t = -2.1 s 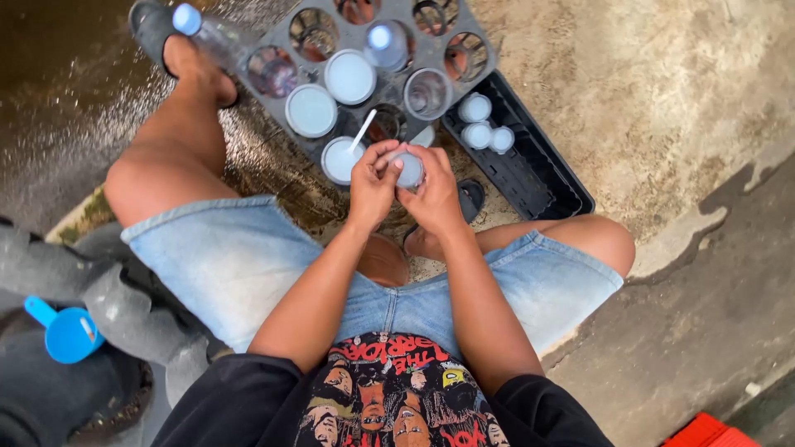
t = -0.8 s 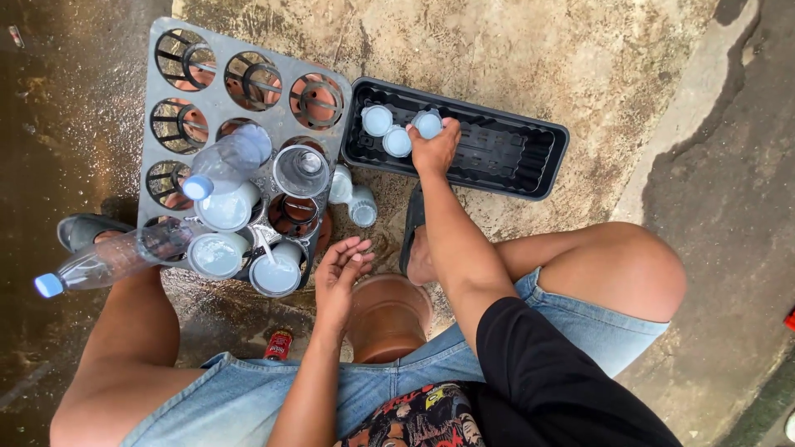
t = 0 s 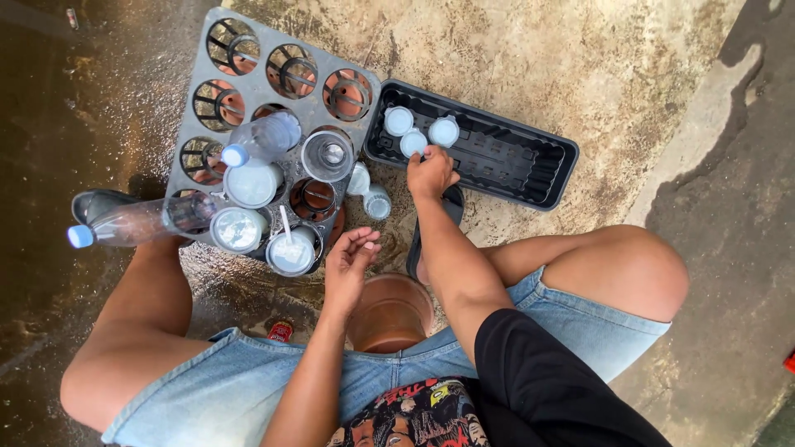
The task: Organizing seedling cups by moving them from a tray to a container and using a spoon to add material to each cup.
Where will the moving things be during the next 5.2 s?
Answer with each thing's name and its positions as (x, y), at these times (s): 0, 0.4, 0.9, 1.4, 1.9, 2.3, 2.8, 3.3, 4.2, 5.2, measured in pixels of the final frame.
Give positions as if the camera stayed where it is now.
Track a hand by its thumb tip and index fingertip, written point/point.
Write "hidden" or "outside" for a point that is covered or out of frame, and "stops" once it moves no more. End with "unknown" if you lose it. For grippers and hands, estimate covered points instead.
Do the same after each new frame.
left hand: (370, 245)/(370, 230) (350, 247)/(349, 234) (341, 267)/(338, 252) (338, 278)/(333, 259) (337, 310)/(335, 291) (321, 302)/(322, 289) (339, 291)/(338, 279) (347, 291)/(346, 278) (347, 292)/(345, 279) (294, 311)/(297, 290)
right hand: (417, 156)/(424, 154) (360, 199)/(375, 180) (374, 216)/(380, 192) (370, 218)/(377, 195) (359, 225)/(371, 191) (360, 227)/(364, 199) (356, 221)/(364, 198) (364, 213)/(367, 190) (364, 202)/(373, 194) (330, 241)/(339, 230)

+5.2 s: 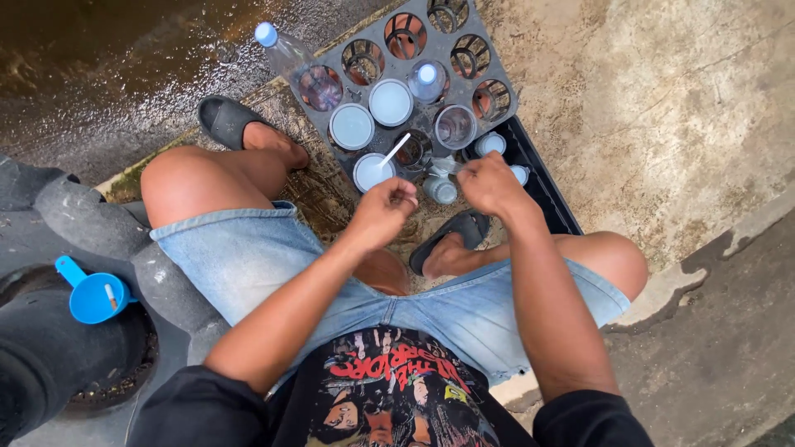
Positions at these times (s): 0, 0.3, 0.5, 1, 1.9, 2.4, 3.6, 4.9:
small clear plastic cup with hinged lid: hidden (406, 176) (381, 176) (355, 162) (355, 180) (347, 163) stops
left hand: (411, 202)/(416, 192) (389, 178)/(379, 157) (378, 162)/(381, 154) (357, 161)/(356, 142) (343, 162)/(347, 157) (331, 155)/(328, 148) (337, 157)/(342, 151) (331, 158)/(336, 153)
right hand: (470, 173)/(465, 174) (404, 166)/(391, 154) (378, 152)/(380, 153) (403, 120)/(404, 118) (407, 149)/(412, 145) (412, 151)/(411, 149) (433, 136)/(430, 136) (423, 141)/(423, 138)

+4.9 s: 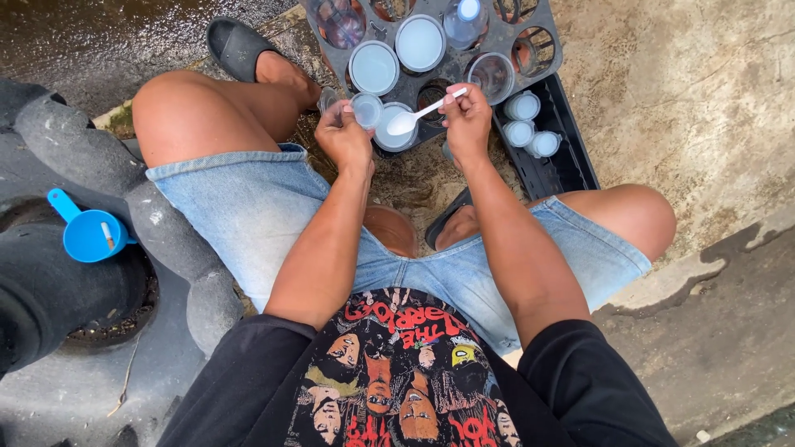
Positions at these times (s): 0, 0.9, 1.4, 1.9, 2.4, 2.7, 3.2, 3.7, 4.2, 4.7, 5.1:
small clear plastic cup with hinged lid: (365, 110) (363, 112) (369, 114) (376, 116) (377, 115) (370, 112) (370, 112) (364, 113) (373, 116) stops
white plastic spoon: (425, 110) (426, 112) (429, 103) (420, 95) (421, 96) (435, 107) (424, 109) (425, 113) (430, 100) (417, 96) (437, 98)
left hand: (345, 108)/(350, 101) (340, 109)/(347, 103) (348, 107)/(355, 103) (359, 106)/(364, 104) (358, 106)/(364, 104) (350, 108)/(354, 104) (346, 108)/(354, 104) (344, 108)/(351, 104) (353, 111)/(359, 105) stops
right hand: (450, 95)/(449, 91) (452, 98)/(451, 96) (459, 88)/(460, 83) (448, 82)/(450, 80) (447, 85)/(445, 86) (462, 90)/(460, 88) (447, 95)/(443, 93) (455, 96)/(453, 92) (460, 79)/(458, 77) (446, 83)/(442, 80) (473, 84)/(466, 82)

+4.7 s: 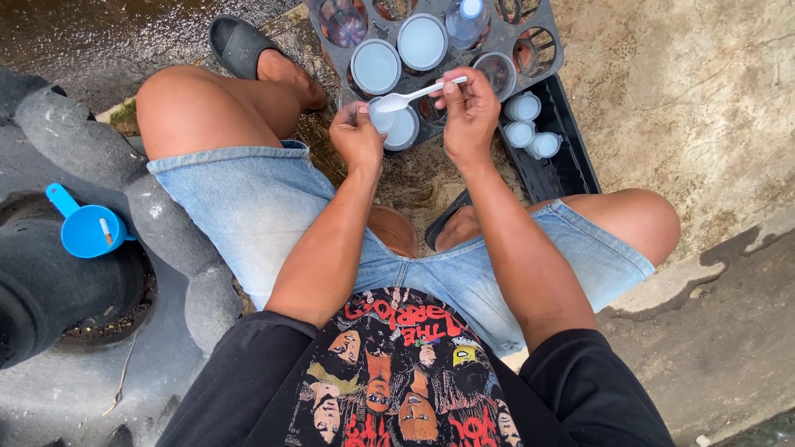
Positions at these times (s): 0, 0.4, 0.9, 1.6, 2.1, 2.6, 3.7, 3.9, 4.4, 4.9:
small clear plastic cup with hinged lid: (381, 115) (377, 114) (374, 111) (363, 109) (374, 113) (379, 114) (374, 115) (373, 115) (373, 113) (380, 114)
white plastic spoon: (420, 93) (439, 95) (422, 111) (426, 113) (433, 98) (423, 99) (423, 119) (422, 121) (431, 121) (433, 105)
left hand: (362, 109)/(369, 106) (358, 109)/(364, 105) (349, 105)/(357, 101) (341, 105)/(347, 101) (352, 107)/(359, 104) (359, 108)/(365, 105) (353, 111)/(359, 108) (351, 111)/(358, 107) (350, 112)/(358, 108) (358, 108)/(365, 107)
right hand: (449, 80)/(444, 77) (475, 81)/(468, 80) (448, 100)/(440, 98) (462, 100)/(456, 94) (477, 87)/(474, 79) (459, 94)/(453, 90) (453, 109)/(446, 105) (458, 110)/(450, 108) (469, 105)/(460, 103) (477, 96)/(471, 88)

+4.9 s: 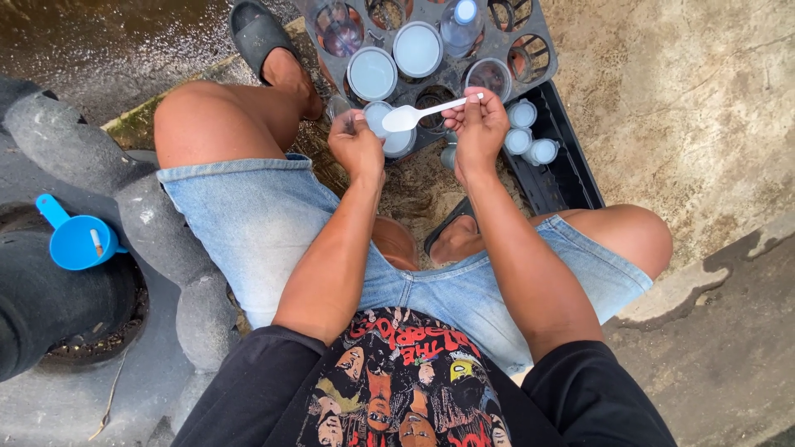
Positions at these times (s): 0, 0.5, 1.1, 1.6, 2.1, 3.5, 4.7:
white plastic spoon: (431, 109) (419, 109) (422, 122) (421, 128) (433, 112) (416, 114) (426, 106)
right hand: (475, 98)/(468, 91) (456, 103)/(447, 96) (454, 107)/(447, 104) (455, 112)/(447, 112) (476, 94)/(468, 91) (447, 97)/(441, 97) (468, 85)/(461, 84)

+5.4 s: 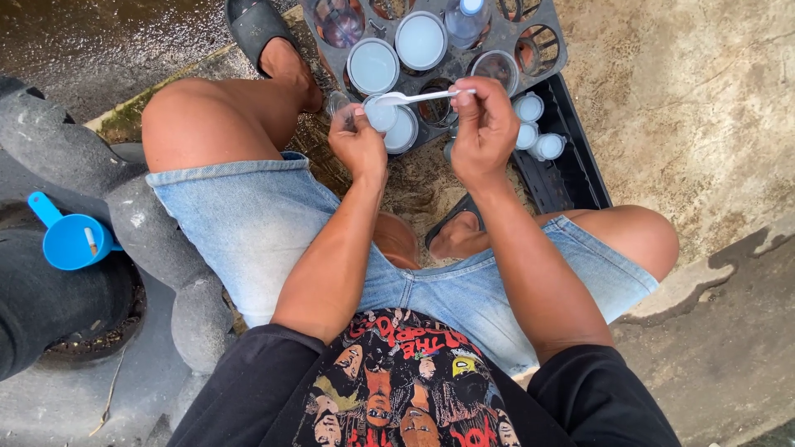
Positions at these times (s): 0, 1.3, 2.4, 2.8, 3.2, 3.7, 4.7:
small clear plastic cup with hinged lid: (379, 113) (400, 116) (415, 112) (411, 118) stops
left hand: (360, 111)/(362, 106) (376, 108)/(382, 106) (428, 133)/(403, 74) (389, 102)/(392, 88) (388, 98)/(404, 106) (398, 97)/(410, 109) (399, 93)/(411, 108)
right hand: (467, 93)/(458, 86) (421, 118)/(418, 100) (430, 107)/(427, 96) (426, 114)/(424, 102) (420, 126)/(422, 107) (428, 118)/(426, 115) (425, 103)/(421, 109)

